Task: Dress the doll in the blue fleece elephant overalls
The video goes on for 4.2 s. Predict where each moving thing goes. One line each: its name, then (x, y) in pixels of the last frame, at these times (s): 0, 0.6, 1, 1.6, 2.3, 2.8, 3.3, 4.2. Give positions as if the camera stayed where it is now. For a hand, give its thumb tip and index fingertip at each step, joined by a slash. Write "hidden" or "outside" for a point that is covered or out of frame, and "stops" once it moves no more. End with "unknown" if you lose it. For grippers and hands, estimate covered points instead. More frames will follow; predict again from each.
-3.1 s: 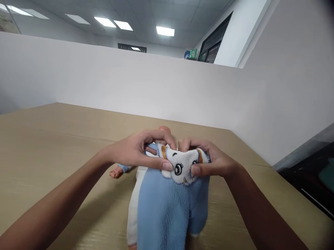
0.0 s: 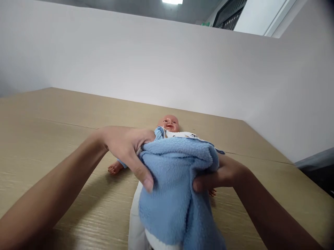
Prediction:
blue fleece elephant overalls: (177, 186) (178, 180) (184, 171) outside (168, 203) outside outside (164, 209)
left hand: (151, 195)/(147, 177) (132, 210)/(144, 186) (164, 183)/(153, 177) outside/(161, 225) (155, 199)/(155, 180) (133, 242)/(136, 212) (134, 248)/(135, 242) (138, 203)/(137, 198)

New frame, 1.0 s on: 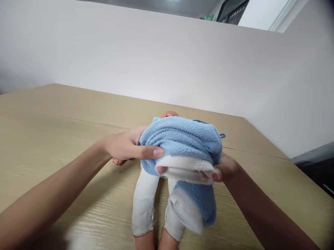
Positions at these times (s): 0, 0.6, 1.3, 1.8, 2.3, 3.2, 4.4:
blue fleece elephant overalls: (183, 158) (171, 224) (169, 190) (160, 232) (156, 234) (164, 194) (184, 214)
left hand: (165, 167)/(155, 164) (162, 225)/(162, 206) (157, 186)/(157, 170) (138, 220)/(139, 197) (138, 226)/(138, 222) (142, 187)/(141, 185) (182, 185)/(182, 176)

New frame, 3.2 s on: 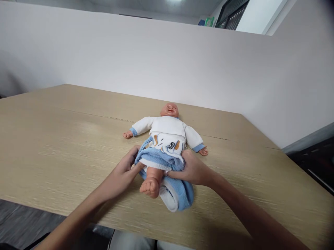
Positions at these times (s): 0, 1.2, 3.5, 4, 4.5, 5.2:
blue fleece elephant overalls: (166, 165) (181, 175) (182, 163) (187, 185) (181, 193) (181, 194)
left hand: (149, 157)/(147, 158) (180, 155)/(180, 151) unknown

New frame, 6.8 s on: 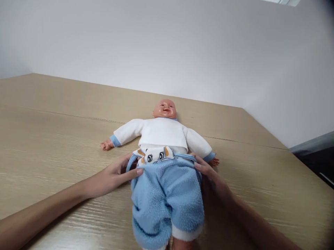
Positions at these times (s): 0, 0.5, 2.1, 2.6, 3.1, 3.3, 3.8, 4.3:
blue fleece elephant overalls: (166, 189) (158, 173) (159, 176) (167, 166) (165, 179) (165, 176) (163, 175) (161, 171)
left hand: (144, 170)/(150, 160) (150, 137)/(148, 139) (138, 159)/(145, 152) (134, 150)/(140, 149) (141, 142)/(144, 141) (139, 140)/(141, 140) (144, 140)/(144, 143) (145, 135)/(148, 138)
right hand: (193, 163)/(188, 165) (186, 142)/(185, 147) (186, 172)/(181, 165) unknown

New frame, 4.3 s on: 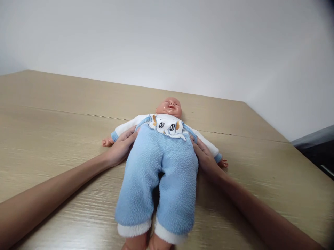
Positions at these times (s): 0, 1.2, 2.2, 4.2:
baby doll in white top: (165, 139) (165, 142) (163, 146) (162, 138)
left hand: (145, 130)/(148, 134) (137, 127)/(137, 128) (120, 131)/(122, 128) unknown
right hand: (189, 137)/(182, 133) (134, 126)/(131, 125) (148, 118)/(139, 115) (160, 115)/(162, 117)

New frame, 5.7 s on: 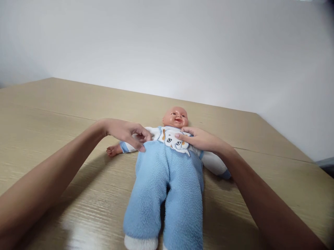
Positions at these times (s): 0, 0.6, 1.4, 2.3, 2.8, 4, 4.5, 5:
blue fleece elephant overalls: (169, 182) (169, 182) (169, 183) (166, 186) (168, 189) (167, 184) stops
left hand: (145, 153)/(144, 148) (149, 153)/(144, 146) (143, 149)/(142, 143) (203, 148)/(199, 143) (207, 150)/(207, 144) (198, 137)/(193, 136) (190, 132)/(192, 130) (189, 134)/(192, 132)
right hand: (173, 135)/(174, 135) (173, 136)/(174, 134) (174, 135)/(175, 137) (224, 171)/(228, 159) (197, 145)/(202, 136) unknown

